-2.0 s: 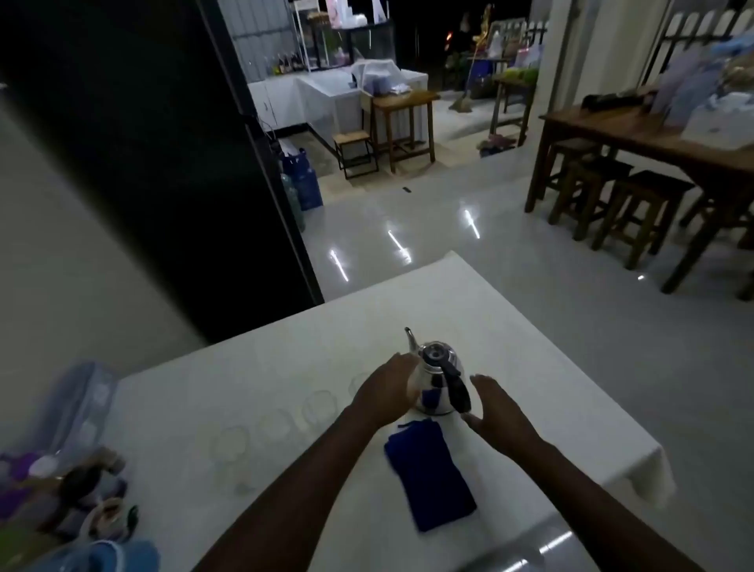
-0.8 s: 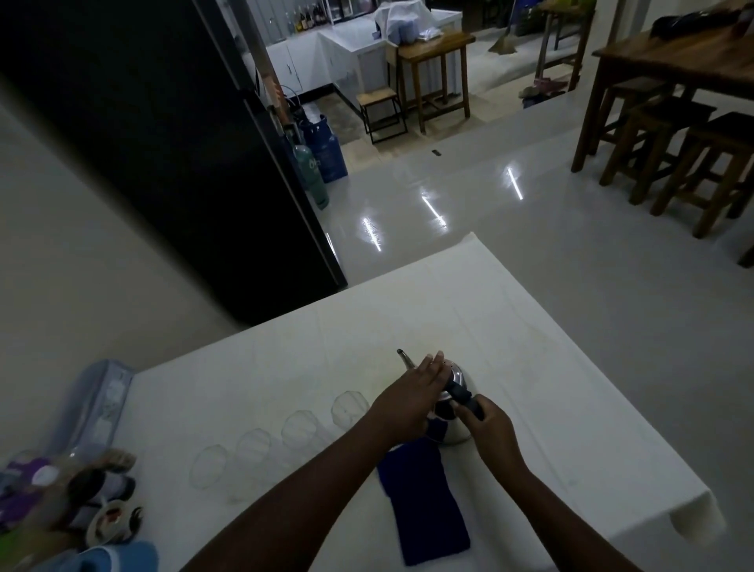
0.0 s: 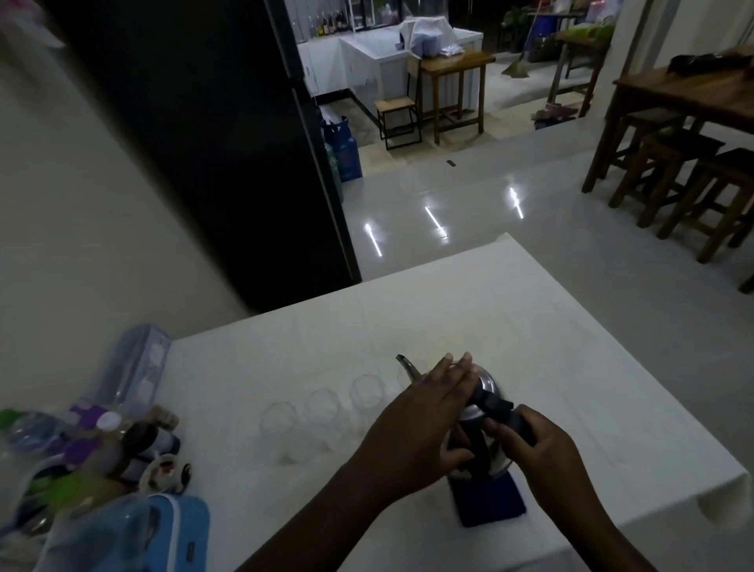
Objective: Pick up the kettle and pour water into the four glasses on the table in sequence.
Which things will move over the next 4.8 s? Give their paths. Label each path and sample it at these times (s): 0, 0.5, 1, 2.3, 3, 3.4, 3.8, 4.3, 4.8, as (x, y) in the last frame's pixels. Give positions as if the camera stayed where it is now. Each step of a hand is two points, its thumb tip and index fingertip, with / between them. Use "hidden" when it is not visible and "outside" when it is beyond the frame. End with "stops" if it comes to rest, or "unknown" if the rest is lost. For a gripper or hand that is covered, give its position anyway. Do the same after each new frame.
stainless steel kettle with black handle: (477, 422) (335, 483) (294, 489) (295, 499) stops
left hand: (477, 446)/(477, 363) (342, 499)/(342, 415) (304, 501)/(305, 419) (307, 516)/(302, 418) (305, 517)/(301, 418) (306, 512)/(300, 414) stops
right hand: (486, 425)/(504, 445) (355, 475)/(364, 494) (314, 481)/(314, 496) (308, 483)/(316, 492) (307, 480)/(312, 488) (310, 475)/(317, 480) (310, 476)/(313, 484) (307, 477)/(307, 490) (307, 477)/(316, 495)

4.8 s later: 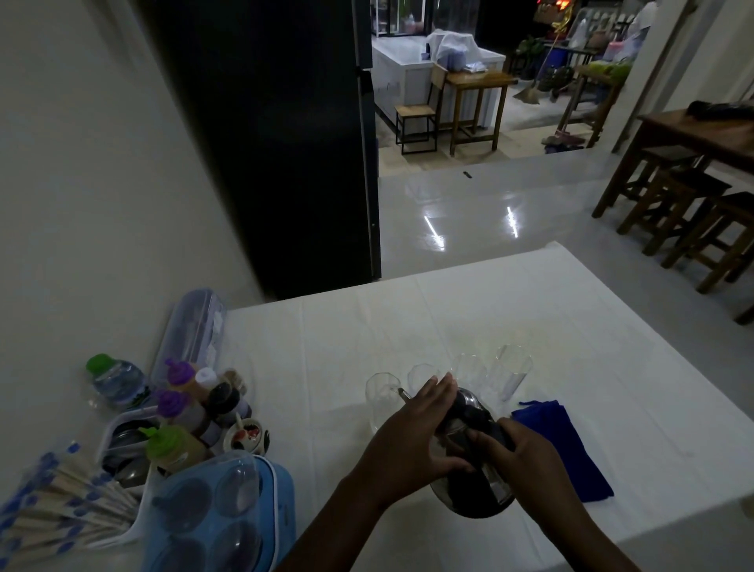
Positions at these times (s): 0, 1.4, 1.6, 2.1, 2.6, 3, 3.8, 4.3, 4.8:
stainless steel kettle with black handle: (470, 453) (517, 434) (520, 432) (523, 431) (527, 434) (527, 433) (530, 427) (523, 433) (528, 435)
left hand: (477, 463)/(459, 375) (525, 449)/(503, 364) (525, 446)/(504, 363) (526, 441)/(502, 358) (528, 443)/(502, 359) (530, 440)/(503, 357) (530, 436)/(501, 356) (530, 442)/(507, 362) (545, 444)/(522, 367)
right hand: (469, 434)/(480, 451) (515, 419)/(524, 432) (517, 414)/(523, 427) (518, 412)/(525, 420) (521, 412)/(528, 415) (521, 409)/(524, 416) (519, 405)/(524, 410) (519, 419)/(521, 425) (529, 426)/(536, 443)

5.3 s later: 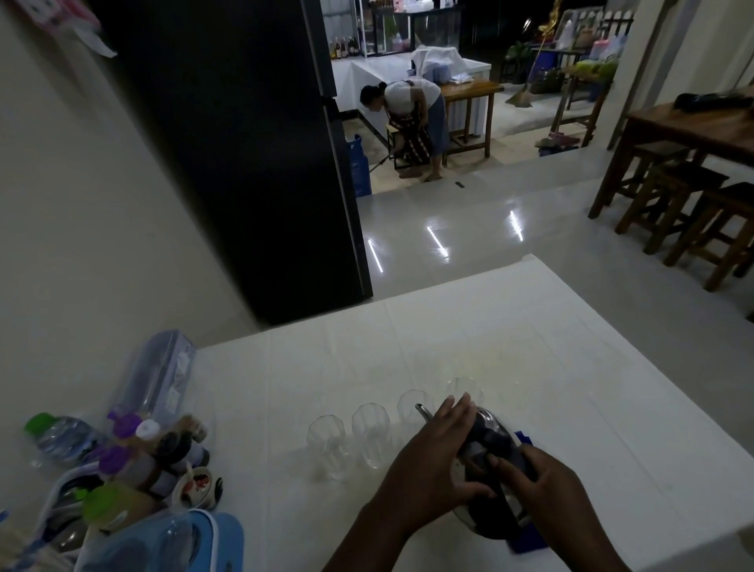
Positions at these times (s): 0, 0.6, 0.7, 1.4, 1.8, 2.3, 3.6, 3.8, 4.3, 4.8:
stainless steel kettle with black handle: (489, 469) (504, 463) (505, 463) (506, 461) (506, 464) (511, 463) (505, 455) (505, 459) (513, 458) (562, 433)
left hand: (496, 485)/(477, 396) (508, 477)/(480, 389) (508, 476)/(480, 389) (511, 474)/(481, 386) (512, 477)/(481, 389) (516, 477)/(483, 385) (512, 469)/(474, 381) (510, 472)/(479, 383) (524, 470)/(498, 382) (566, 444)/(534, 363)
right hand: (489, 461)/(500, 472) (495, 445)/(514, 460) (494, 446)/(511, 459) (496, 441)/(511, 453) (498, 445)/(508, 451) (500, 442)/(509, 450) (493, 435)/(503, 446) (496, 439)/(508, 455) (511, 435)/(537, 469) (553, 414)/(585, 437)

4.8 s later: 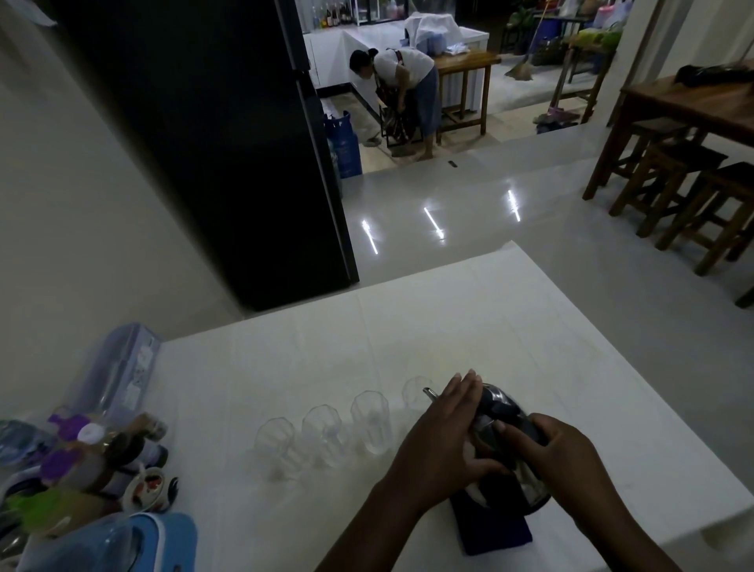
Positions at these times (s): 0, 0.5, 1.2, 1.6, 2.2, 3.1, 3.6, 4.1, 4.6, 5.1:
stainless steel kettle with black handle: (503, 448) (515, 441) (520, 438) (521, 438) (519, 436) (519, 432) (516, 439) (518, 421) (500, 383) (493, 384)
left hand: (508, 459)/(481, 371) (518, 450)/(484, 364) (523, 446)/(485, 360) (525, 447)/(483, 360) (525, 447)/(481, 359) (523, 440)/(476, 355) (526, 449)/(491, 364) (527, 430)/(518, 355) (492, 371)/(510, 333) (494, 382)/(508, 345)
right hand: (496, 426)/(524, 454) (503, 413)/(523, 430) (506, 409)/(523, 420) (506, 406)/(526, 419) (502, 403)/(520, 412) (499, 397)/(513, 404) (506, 416)/(524, 430) (529, 402)/(559, 426) (516, 379)/(522, 393) (508, 395)/(510, 403)

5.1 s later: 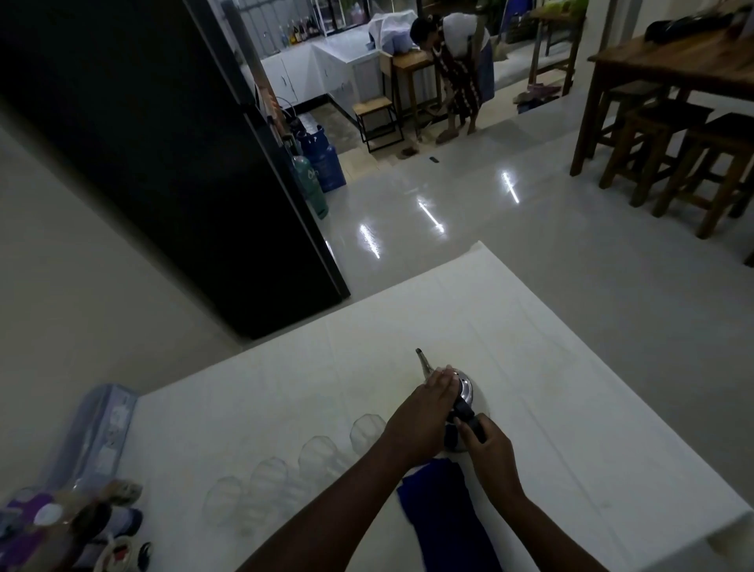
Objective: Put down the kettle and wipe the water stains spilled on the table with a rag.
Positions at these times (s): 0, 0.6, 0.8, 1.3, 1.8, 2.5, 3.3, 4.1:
dark blue rag: (447, 519) (447, 519) (447, 519) (439, 524) (407, 549) (416, 558) outside outside
left hand: (443, 413)/(454, 370) (434, 460)/(445, 426) (433, 517)/(438, 482) outside outside outside outside outside
right hand: (460, 424)/(460, 434) (475, 475)/(485, 453) (462, 509)/(466, 483) (409, 537)/(419, 491) (398, 558)/(391, 522) outside/(397, 546) outside outside/(278, 566)

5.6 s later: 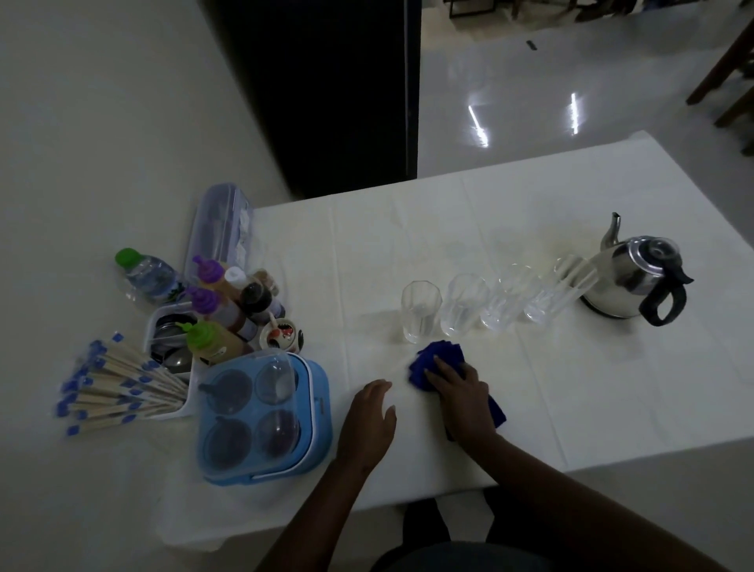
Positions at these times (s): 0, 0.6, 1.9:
dark blue rag: (452, 384) (510, 380) (621, 359)
left hand: (392, 404)/(389, 381) (468, 398)/(463, 372) (557, 364)/(547, 338)
right hand: (443, 414)/(426, 378) (503, 417)/(484, 386) (611, 360)/(605, 334)

